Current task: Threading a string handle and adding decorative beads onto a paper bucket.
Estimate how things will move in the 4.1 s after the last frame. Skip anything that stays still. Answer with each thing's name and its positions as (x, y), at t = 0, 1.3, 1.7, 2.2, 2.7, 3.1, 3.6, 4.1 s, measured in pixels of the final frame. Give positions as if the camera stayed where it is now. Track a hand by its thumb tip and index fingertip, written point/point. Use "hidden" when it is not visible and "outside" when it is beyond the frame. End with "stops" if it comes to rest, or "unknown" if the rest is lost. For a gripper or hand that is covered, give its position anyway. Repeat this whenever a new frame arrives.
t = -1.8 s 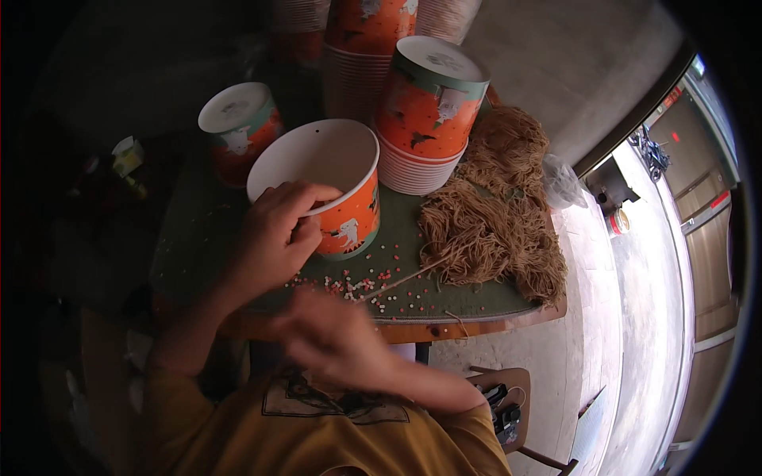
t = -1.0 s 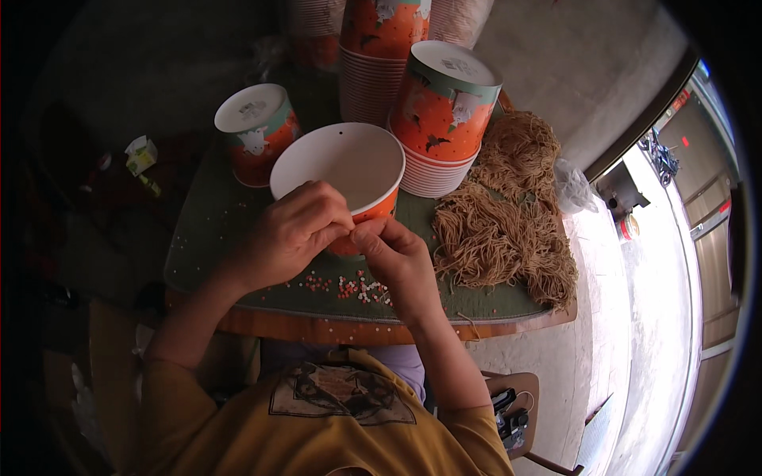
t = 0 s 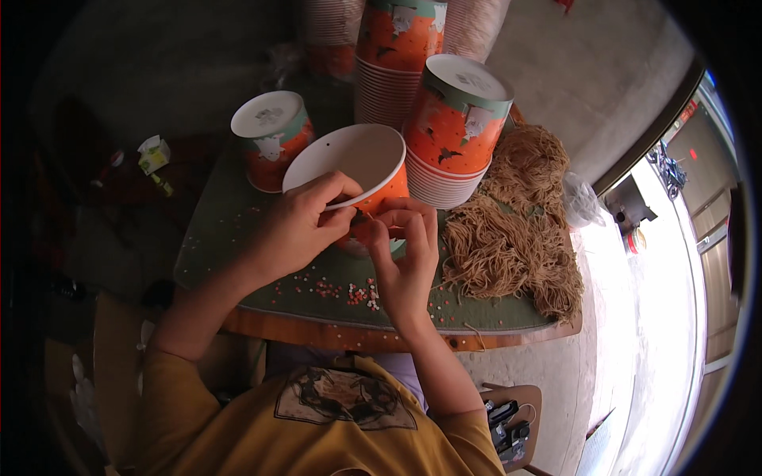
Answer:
piece of twine: (369, 218) (396, 214) (406, 213) (418, 212) (420, 211) (412, 214) (407, 214) (404, 219)
left hand: (350, 215)/(355, 199) (385, 216)/(386, 205) (403, 215)/(408, 198) (413, 219)/(411, 225) (413, 212)/(408, 227) (405, 208)/(413, 206) (398, 217)/(416, 195) (391, 220)/(401, 208)
right hand: (375, 224)/(383, 221) (391, 225)/(397, 219) (408, 211)/(401, 213) (428, 196)/(420, 205) (423, 219)/(432, 220) (405, 234)/(411, 226) (411, 220)/(422, 216) (404, 227)/(417, 225)

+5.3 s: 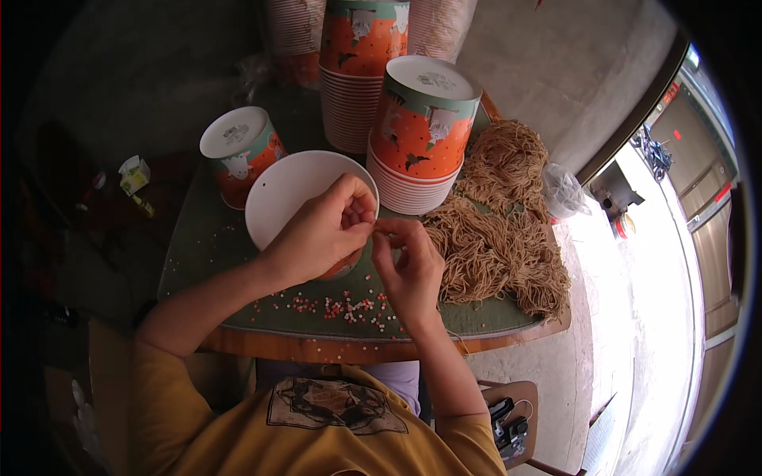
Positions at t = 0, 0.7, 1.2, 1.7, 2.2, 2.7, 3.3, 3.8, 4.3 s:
orange paper bucket: (310, 202) (311, 204) (312, 205) (312, 204) (315, 208) (308, 205) (305, 194) (320, 189) (309, 197)
piece of twine: (374, 226) (376, 228) (377, 229) (374, 238) (372, 251) (338, 279) (321, 275) (317, 277) (360, 266)
left hand: (369, 228)/(368, 212) (373, 230)/(370, 214) (373, 232)/(372, 215) (365, 229)/(372, 208) (348, 260)/(347, 243) (333, 265)/(343, 270) (315, 236)/(325, 242) (300, 253)/(305, 248) (406, 263)/(416, 228)
right hand: (379, 238)/(383, 226) (388, 234)/(386, 229) (383, 236)/(384, 231) (383, 239)/(380, 243) (381, 260)/(372, 266) (331, 304)/(322, 308) (323, 312)/(323, 309) (321, 309)/(324, 304) (402, 293)/(385, 303)

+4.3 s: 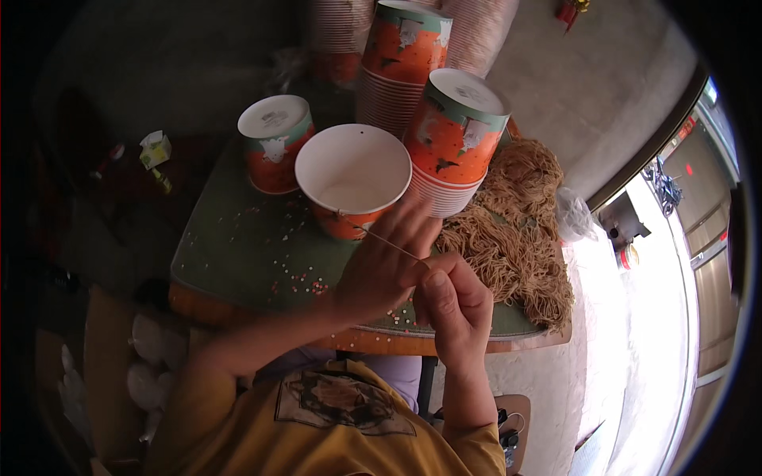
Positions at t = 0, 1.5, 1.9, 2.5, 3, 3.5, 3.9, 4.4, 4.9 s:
orange paper bucket: (354, 180) (346, 196) (346, 196) (337, 199) (337, 201) (337, 200) stops
piece of twine: (395, 246) (402, 215) (394, 227) (388, 228) (383, 228) (380, 226) (387, 213) (381, 210) (392, 215)
left hand: (427, 257)/(441, 224) (387, 280)/(374, 282) (372, 281)/(364, 280) (347, 242)/(366, 221) (348, 251)/(369, 224) (365, 231)/(369, 230) (364, 218)/(363, 219) (376, 230)/(384, 210) (391, 222)/(392, 224)
right hand: (433, 273)/(413, 284) (426, 240)/(411, 239) (381, 288)/(382, 276) (384, 256)/(394, 254) (375, 253)/(386, 252) (376, 244)/(384, 247) (389, 238)/(397, 231) (381, 226)/(378, 223) (403, 228)/(403, 213)

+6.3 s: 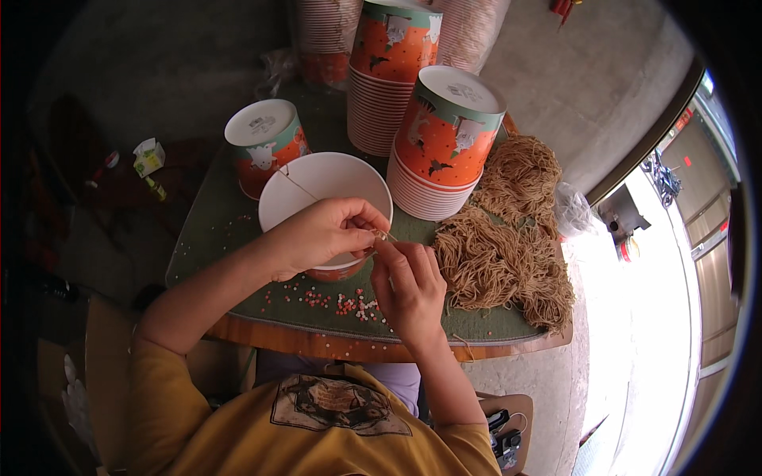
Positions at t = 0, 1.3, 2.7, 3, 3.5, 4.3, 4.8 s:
orange paper bucket: (325, 208) (321, 208) (324, 209) (324, 210) (322, 208) (338, 209) (341, 203)
piece of twine: (379, 234) (370, 245) (372, 244) (371, 249) (368, 247) (355, 268) (351, 266)
left hand: (376, 239)/(385, 233) (359, 243)/(362, 235) (362, 242)/(366, 229) (360, 240)/(363, 235) (361, 241)/(366, 232) (352, 268)/(364, 266) (341, 248)/(352, 258)
right hand: (382, 260)/(382, 241) (367, 257)/(379, 252) (383, 256)/(388, 254) (377, 260)/(382, 258) (367, 263)/(370, 262) (351, 306)/(350, 300) (343, 315)/(338, 306)

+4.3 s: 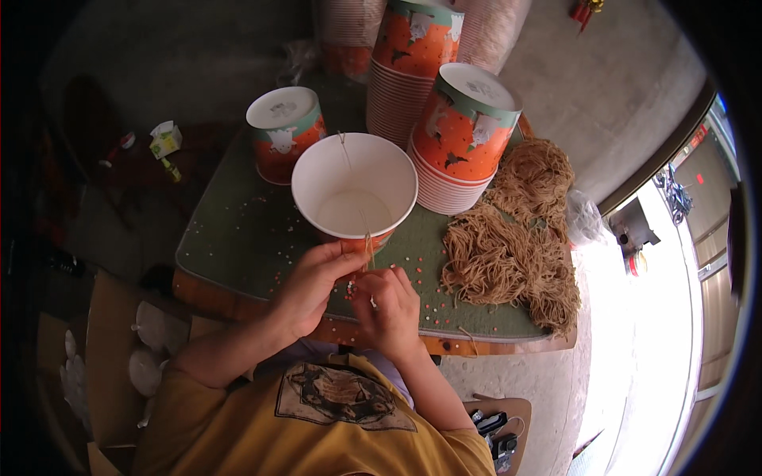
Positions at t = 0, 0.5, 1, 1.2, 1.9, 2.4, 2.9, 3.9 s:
orange paper bucket: (355, 193) (358, 188) (354, 184) (352, 181) (349, 48) (278, 80) (268, 92) (280, 120)
piece of twine: (369, 250) (365, 247) (354, 234) (321, 153) stops
left hand: (365, 252)/(377, 251) (355, 232)/(366, 242) (346, 250)/(352, 247) (302, 236)/(296, 196) (255, 138)/(253, 128) (220, 126)/(224, 65) (265, 135)/(225, 69) (269, 150)/(243, 101)
right hand: (360, 291)/(361, 283) (353, 299)/(349, 288) (404, 244)/(403, 210) (404, 208)/(408, 190) (402, 89)/(397, 98) (354, 95)/(361, 105) (344, 80)/(335, 80) (314, 134)/(330, 118)

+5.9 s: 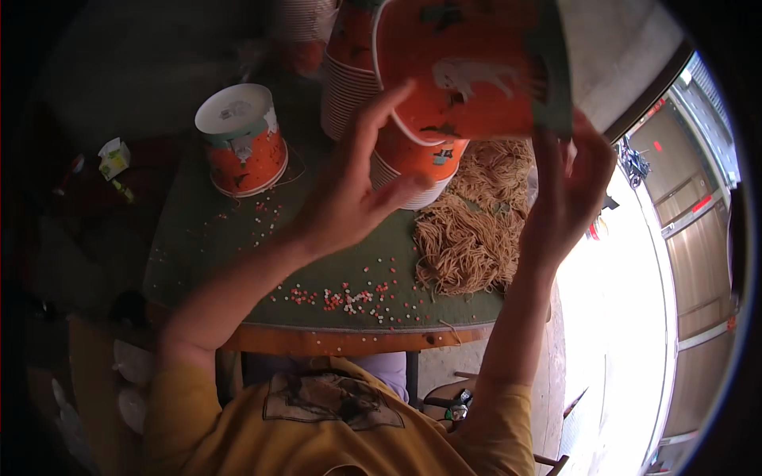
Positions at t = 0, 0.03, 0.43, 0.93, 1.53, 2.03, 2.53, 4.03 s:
orange paper bucket: (473, 69) (479, 78) (348, 190) (331, 218) stops
piece of twine: hidden hidden hidden hidden (442, 303) (434, 312) (436, 310) (370, 291)
left hand: (413, 175)/(392, 96) (430, 180)/(410, 97) (358, 256)/(410, 230) (390, 302)/(396, 251) (326, 325)/(324, 333) (343, 333)/(330, 339) (334, 310)/(340, 306) (352, 286)/(357, 277)
right hand: (541, 132)/(563, 118) (546, 152)/(567, 140) (434, 262)/(430, 252) (407, 282)/(407, 266) (352, 331)/(344, 315) (353, 329)/(353, 323) (359, 304)/(361, 308) (362, 287)/(367, 282)

